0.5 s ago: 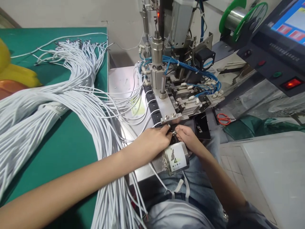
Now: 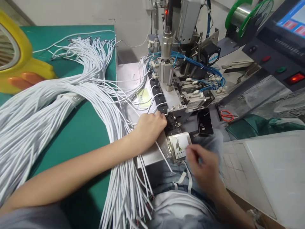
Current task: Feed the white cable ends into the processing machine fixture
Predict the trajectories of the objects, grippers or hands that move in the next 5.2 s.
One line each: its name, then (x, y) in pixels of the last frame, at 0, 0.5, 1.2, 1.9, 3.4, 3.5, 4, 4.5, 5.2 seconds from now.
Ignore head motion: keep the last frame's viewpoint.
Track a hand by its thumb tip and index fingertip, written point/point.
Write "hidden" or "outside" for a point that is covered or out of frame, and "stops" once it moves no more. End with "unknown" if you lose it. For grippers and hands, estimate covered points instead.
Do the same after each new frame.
white cable: (163, 155) (188, 144) (187, 131) (184, 130) (176, 123) (176, 123) (163, 116) (162, 116) (160, 104)
left hand: (155, 123)/(158, 124) (191, 148)/(194, 143) (183, 133)/(186, 138) (178, 127)/(175, 133) (169, 127)/(171, 130) (170, 127)/(176, 127) (166, 130)/(175, 125) (165, 131)/(171, 127) (158, 129)/(158, 133)
right hand: (185, 151)/(183, 152) (191, 146)/(192, 146) (190, 129)/(187, 132) (186, 130)/(182, 137) (181, 122)/(180, 125) (181, 122)/(180, 126) (181, 121)/(178, 124) (180, 122)/(180, 126) (167, 165)/(164, 170)

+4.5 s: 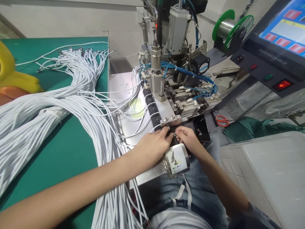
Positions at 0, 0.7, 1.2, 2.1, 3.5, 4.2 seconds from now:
white cable: (157, 127) (155, 115) stops
white cable: hidden (169, 139) (170, 140) (188, 151) (176, 135) (158, 126)
white cable: hidden hidden (141, 189) (150, 191) stops
left hand: (160, 143)/(167, 138) (153, 141)/(153, 146) (153, 144)/(153, 150) (180, 151)/(186, 149) (169, 141)/(170, 141) (161, 141)/(170, 135)
right hand: (176, 132)/(177, 136) (164, 184)/(160, 189) (146, 196)/(144, 203) (191, 148)/(183, 146) (181, 133)/(177, 136) (176, 133)/(176, 137)

